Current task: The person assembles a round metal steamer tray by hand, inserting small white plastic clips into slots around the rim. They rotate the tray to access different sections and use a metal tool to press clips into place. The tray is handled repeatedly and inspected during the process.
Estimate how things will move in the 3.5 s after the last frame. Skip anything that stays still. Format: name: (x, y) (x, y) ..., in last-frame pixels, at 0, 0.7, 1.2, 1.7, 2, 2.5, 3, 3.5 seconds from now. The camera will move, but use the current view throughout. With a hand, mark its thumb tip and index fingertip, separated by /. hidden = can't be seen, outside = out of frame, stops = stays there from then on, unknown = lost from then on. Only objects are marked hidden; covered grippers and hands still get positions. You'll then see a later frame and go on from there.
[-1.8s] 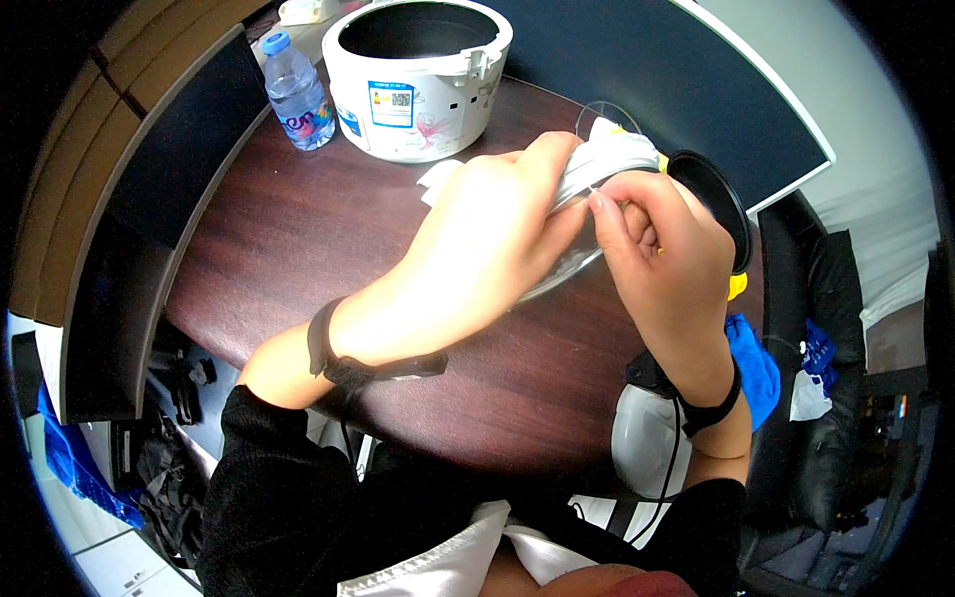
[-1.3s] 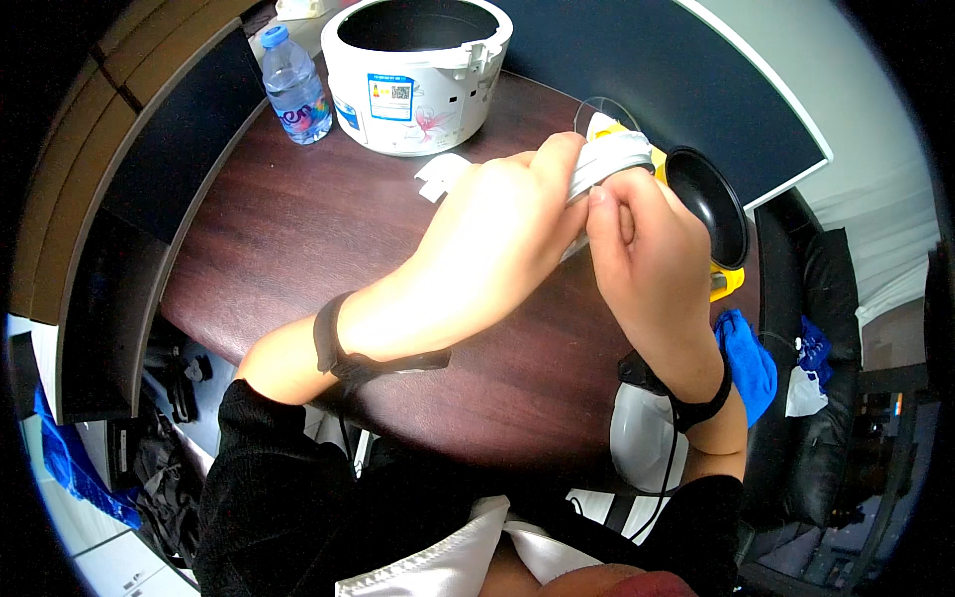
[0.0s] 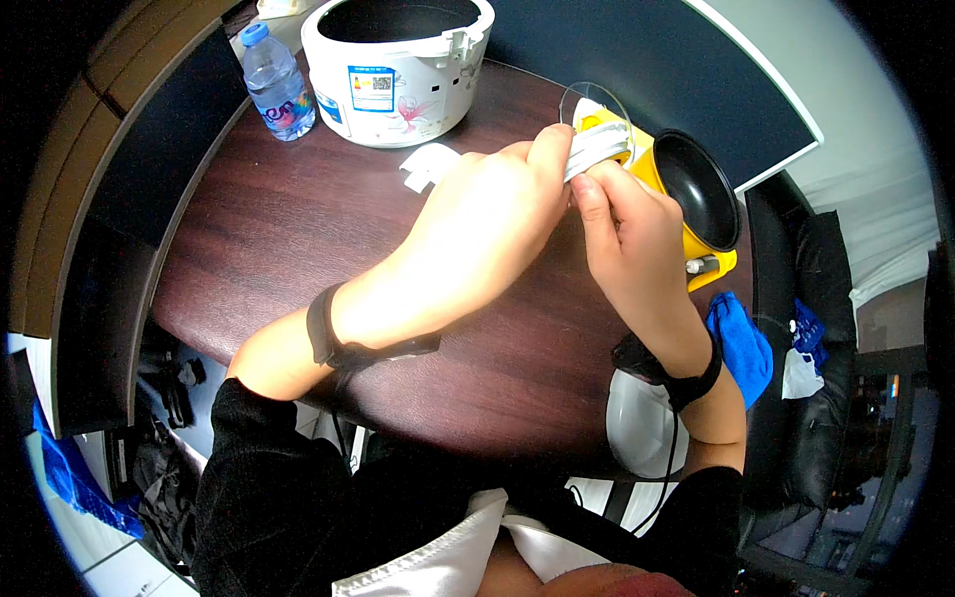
left hand: (553, 189)/(559, 144) (547, 191)/(553, 145) (548, 188)/(550, 150) (543, 194)/(543, 160) (548, 203)/(549, 168) (537, 195)/(531, 171) (538, 198)/(535, 178) (544, 174)/(528, 146)
right hand: (577, 175)/(582, 191) (568, 181)/(578, 187) (573, 188)/(582, 193) (565, 189)/(574, 201) (583, 199)/(584, 209) (580, 186)/(570, 214) (574, 201)/(587, 196) (618, 168)/(601, 190)

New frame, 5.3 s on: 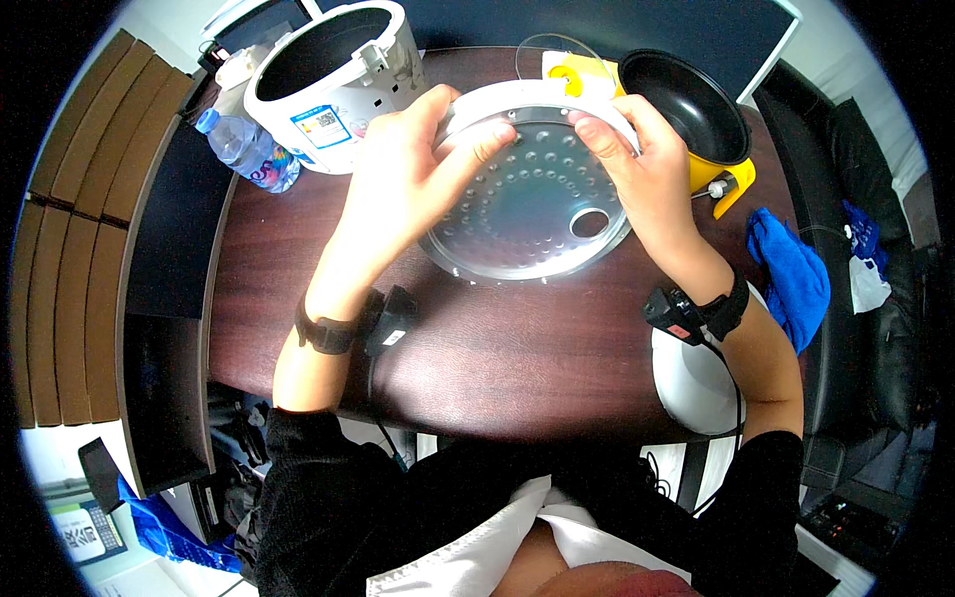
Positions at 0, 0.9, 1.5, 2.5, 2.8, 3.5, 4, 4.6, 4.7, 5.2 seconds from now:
round dimpled metal tray with white plastic rim: (528, 185) (486, 177) (485, 183) (479, 191) (475, 194) (478, 194) (482, 194) stops
small silver screw: (512, 113) (478, 99) hidden hidden hidden hidden hidden hidden hidden hidden
small silver screw: (649, 223) (649, 223) (646, 222) (510, 123) (505, 127) (509, 129) (516, 131) stops
left hand: (515, 137)/(460, 136) (476, 120)/(419, 127) (494, 140)/(438, 134) (495, 136)/(461, 116) (496, 142)/(466, 118) (500, 140)/(466, 123) (502, 143)/(466, 131) (501, 142)/(464, 131) (503, 142)/(466, 132) (509, 146)/(475, 114)
right hand: (573, 125)/(585, 120) (638, 169)/(650, 180) (647, 226)/(665, 229) (522, 131)/(533, 134) (516, 132)/(536, 135) (527, 133)/(548, 131) (532, 135)/(548, 131) (536, 131)/(553, 132) (536, 133)/(553, 133) (531, 139)/(552, 132)

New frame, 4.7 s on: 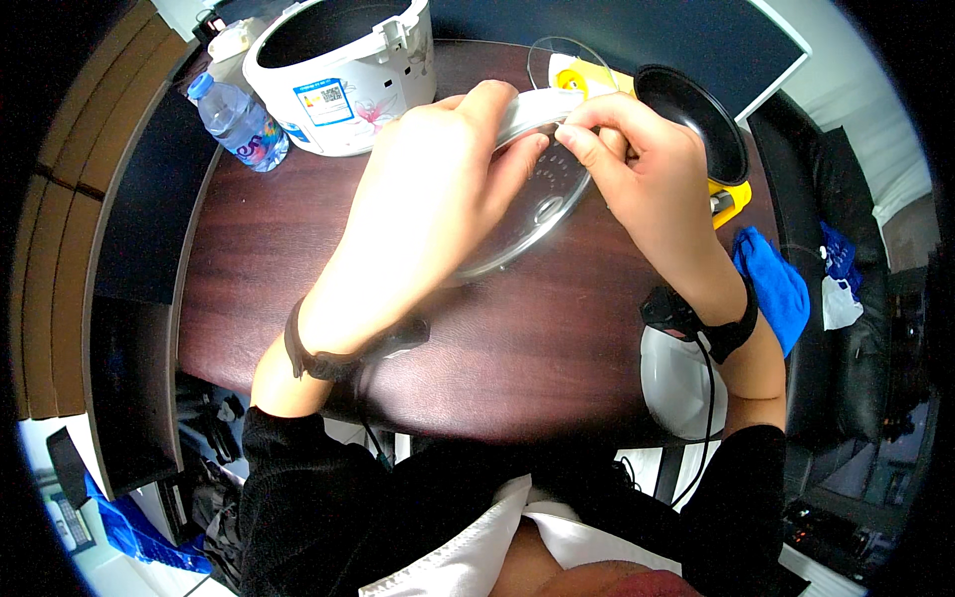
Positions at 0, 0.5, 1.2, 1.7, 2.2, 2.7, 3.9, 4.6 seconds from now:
left hand: (535, 139)/(497, 123) (540, 144)/(508, 106) (542, 148)/(513, 106) (543, 147)/(513, 106) (546, 151)/(515, 107) (547, 156)/(520, 111) (544, 156)/(518, 115) (534, 138)/(499, 101)
right hand: (566, 135)/(582, 137) (562, 140)/(583, 136) (571, 128)/(585, 144) (571, 128)/(581, 142) (571, 132)/(578, 147) (572, 131)/(588, 145) (564, 144)/(583, 142) (599, 107)/(585, 137)

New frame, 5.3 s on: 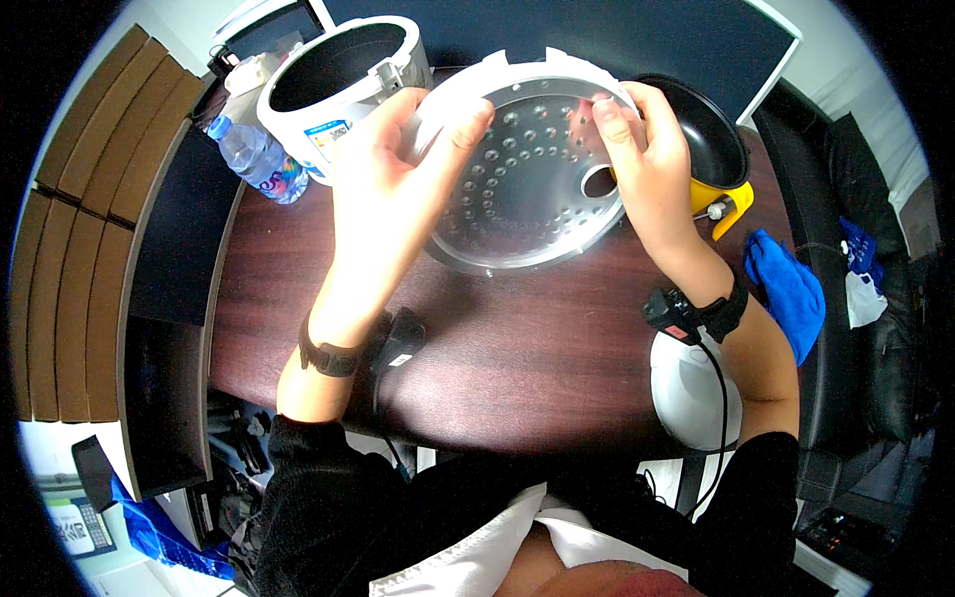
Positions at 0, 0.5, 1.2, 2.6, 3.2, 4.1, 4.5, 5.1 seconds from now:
round dimpled metal tray with white plastic rim: (522, 164) (520, 174) (524, 189) (525, 188) (501, 140) (511, 170) stops
left hand: (487, 114)/(456, 116) (499, 113)/(455, 95) (496, 125)/(450, 103) (499, 132)/(464, 109) (430, 83)/(406, 80) (453, 102)/(432, 139) (467, 121)/(442, 130) (455, 130)/(448, 120)
right hand: (597, 99)/(601, 93) (583, 113)/(597, 105) (578, 120)/(592, 110) (592, 104)/(583, 114) (621, 93)/(593, 89) (592, 112)/(587, 109) (595, 110)/(586, 104) (597, 105)/(584, 96)

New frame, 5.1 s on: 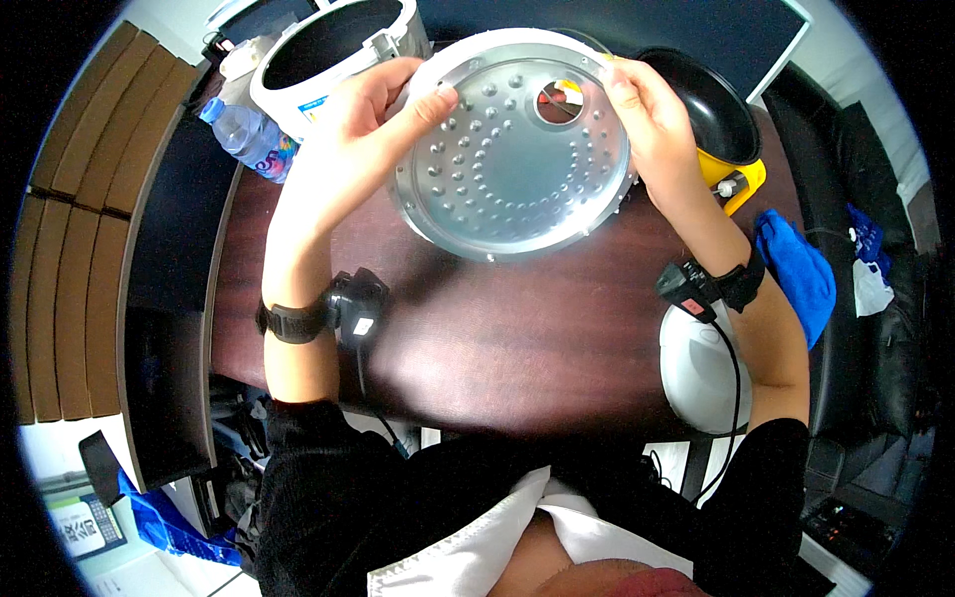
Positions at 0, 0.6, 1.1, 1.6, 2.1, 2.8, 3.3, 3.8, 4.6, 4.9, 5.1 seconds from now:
round dimpled metal tray with white plastic rim: (510, 145) (509, 143) (470, 155) (465, 164) (463, 163) (469, 167) (463, 181) (464, 182) (476, 180) stops
small silver screw: (621, 195) (621, 195) (621, 195) (622, 196) (622, 196) (569, 168) (459, 123) (457, 131) (481, 127) (474, 131) hidden
left hand: (454, 97)/(447, 88) (456, 85)/(444, 78) (446, 106)/(417, 80) (442, 113)/(411, 84) (448, 115)/(418, 81) (473, 126)/(437, 82) (483, 130)/(454, 88) (489, 134)/(459, 104) (500, 143)/(470, 97) (501, 144)/(469, 97) (503, 144)/(468, 123)
right hand: (605, 73)/(591, 65) (612, 75)/(591, 69) (602, 141)/(608, 148) (624, 192)/(637, 198) (626, 197)/(645, 206) (511, 140)/(534, 164) (495, 128)/(495, 110) (502, 130)/(500, 111) (514, 126)/(518, 133) (515, 128)/(523, 121) (515, 130)/(527, 128)

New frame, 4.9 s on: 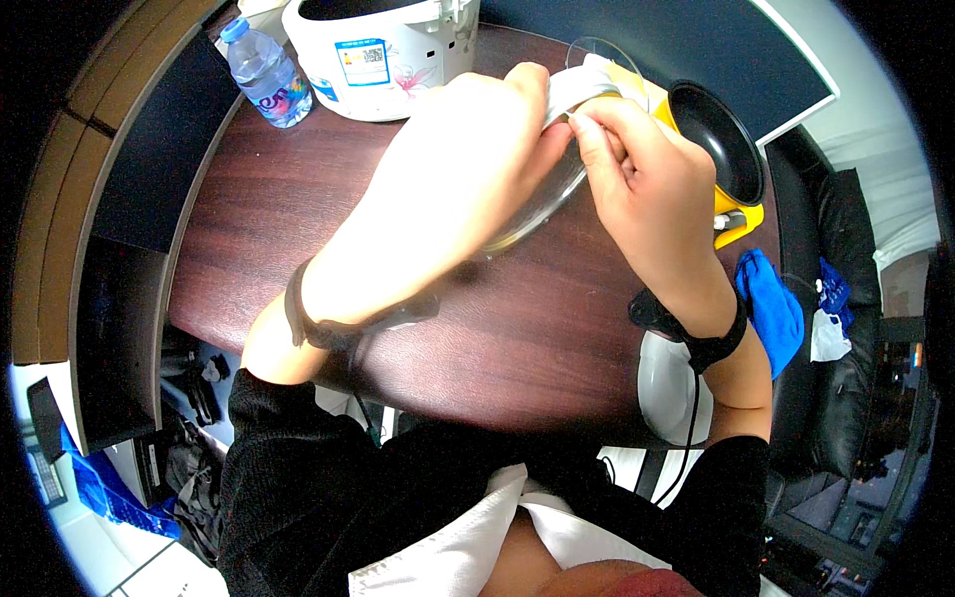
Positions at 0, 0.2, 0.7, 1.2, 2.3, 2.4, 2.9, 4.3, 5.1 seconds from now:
round dimpled metal tray with white plastic rim: (522, 164) (524, 167) (521, 168) (521, 166) (528, 167) (526, 167) (518, 165) (528, 167) (558, 108)
left hand: (558, 135)/(541, 81) (562, 135)/(535, 104) (560, 143)/(546, 93) (563, 142)/(546, 90) (566, 140)/(533, 123) (565, 140)/(532, 123) (555, 142)/(523, 124) (545, 154)/(528, 129) (546, 85)/(506, 41)
right hand: (579, 124)/(586, 119) (581, 125)/(589, 127) (576, 125)/(589, 132) (580, 124)/(596, 127) (575, 131)/(589, 131) (575, 130)/(589, 130) (563, 130)/(575, 134) (564, 144)/(572, 143) (658, 66)/(651, 58)

